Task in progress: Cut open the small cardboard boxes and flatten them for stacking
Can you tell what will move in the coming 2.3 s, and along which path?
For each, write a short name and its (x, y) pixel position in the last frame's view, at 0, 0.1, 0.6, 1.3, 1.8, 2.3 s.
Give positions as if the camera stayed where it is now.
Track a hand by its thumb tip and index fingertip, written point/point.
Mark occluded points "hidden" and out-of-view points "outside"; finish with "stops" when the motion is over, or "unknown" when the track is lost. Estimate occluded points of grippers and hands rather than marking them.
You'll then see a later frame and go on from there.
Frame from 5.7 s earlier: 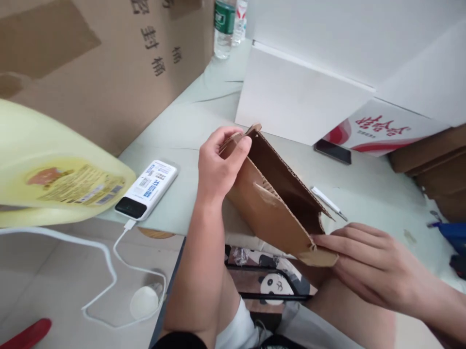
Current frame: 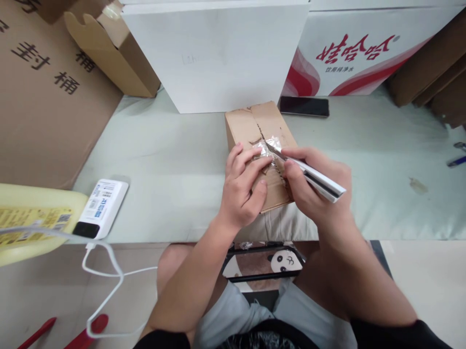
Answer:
small brown cardboard box: (261, 153) (261, 153) (269, 154) (218, 145) (221, 148) (234, 151)
silver utility knife: (306, 172) (309, 174) (377, 209) (304, 165) (282, 174) hidden
left hand: (265, 180)/(273, 161) (264, 180)/(273, 160) (263, 178)/(267, 152) (155, 158)/(181, 154) (153, 165)/(190, 151) (156, 158)/(198, 144)
right hand: (285, 161)/(279, 157) (289, 161)/(280, 160) (342, 181)/(318, 184) (294, 164)/(297, 154) (277, 187)/(269, 186) (272, 194)/(273, 144)

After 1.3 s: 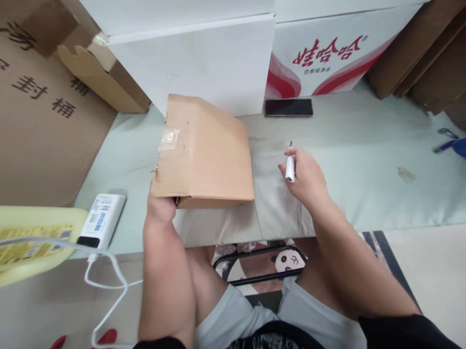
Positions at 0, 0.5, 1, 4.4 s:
small brown cardboard box: (205, 153) (206, 156) (217, 158) (243, 208)
silver utility knife: (291, 165) (271, 175) hidden hidden
left hand: (144, 171)/(171, 165) (140, 178)/(178, 161) (142, 172)/(185, 154) (191, 168)/(195, 175)
right hand: (281, 164)/(284, 154) (267, 188)/(261, 187) (257, 195)/(255, 148) (297, 172)/(279, 156)

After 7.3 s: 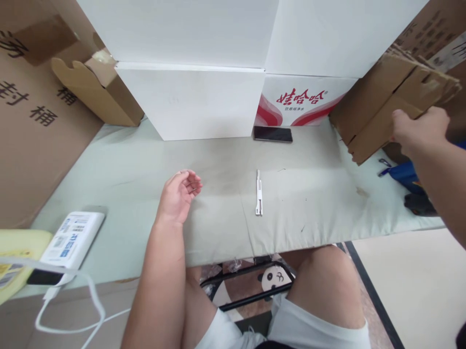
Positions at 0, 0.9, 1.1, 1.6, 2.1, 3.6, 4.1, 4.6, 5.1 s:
small brown cardboard box: (397, 105) (383, 95) hidden hidden hidden hidden hidden hidden hidden
small brown cardboard box: (102, 91) (102, 91) (102, 91) (102, 91) hidden (217, 225) (214, 201) (222, 194) (220, 199)
left hand: (189, 172)/(190, 175) (182, 172)/(183, 176) (179, 173)/(181, 176) (128, 188)/(139, 189) (93, 188)/(106, 193) (218, 194)/(198, 159) (177, 180)/(158, 142) (182, 169)/(172, 151) (197, 175)/(196, 165)
right hand: (388, 119)/(395, 115) (376, 110)/(387, 96) (358, 123)/(359, 116) (232, 141)/(227, 138) unknown

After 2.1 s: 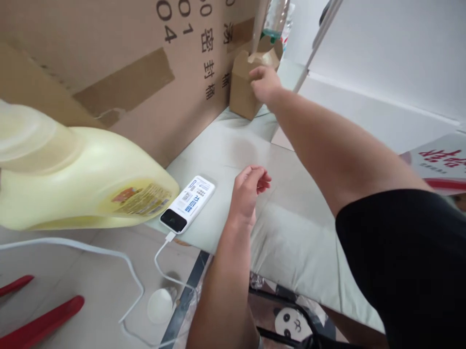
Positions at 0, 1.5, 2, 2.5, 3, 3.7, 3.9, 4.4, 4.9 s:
small brown cardboard box: hidden (350, 258) (333, 226) (333, 221) (311, 219) (299, 157) (352, 185) (350, 197) (342, 196)
left hand: (265, 168)/(264, 175) (394, 236)/(377, 187) (396, 210)/(354, 156) (370, 192)/(340, 164) (352, 198)/(343, 185) (305, 168)/(301, 187) (322, 189)/(314, 215) (351, 204)/(339, 183) (373, 226)/(374, 209)

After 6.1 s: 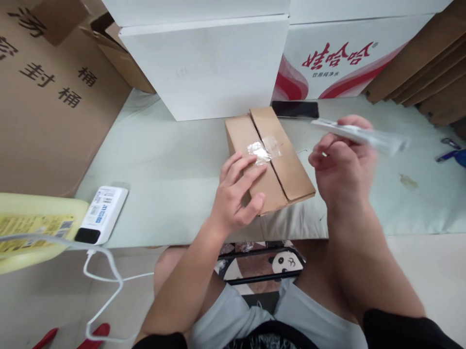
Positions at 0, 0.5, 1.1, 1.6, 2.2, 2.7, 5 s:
small brown cardboard box: (269, 162) (265, 161) (266, 162) (259, 151) (226, 148) (240, 151) (244, 194)
silver utility knife: (360, 136) (310, 170) (310, 176) (289, 171) (277, 168) hidden hidden
left hand: (262, 194)/(266, 169) (266, 196)/(271, 169) (265, 196)/(270, 170) (243, 182)/(246, 161) (176, 158)/(193, 147) (196, 158)/(198, 161) (169, 153)/(202, 157)
right hand: (329, 142)/(331, 126) (291, 166)/(288, 157) (291, 171)/(285, 171) unknown

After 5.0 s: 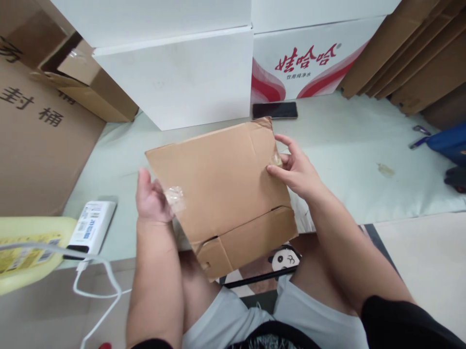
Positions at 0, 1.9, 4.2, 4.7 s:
small brown cardboard box: (226, 197) outside (382, 38) (382, 38)
left hand: (144, 165)/(182, 165) (176, 161)/(175, 164) (192, 163)/(190, 164) (185, 165)/(182, 166)
right hand: (264, 167)/(269, 137) (465, 97)/outside unknown

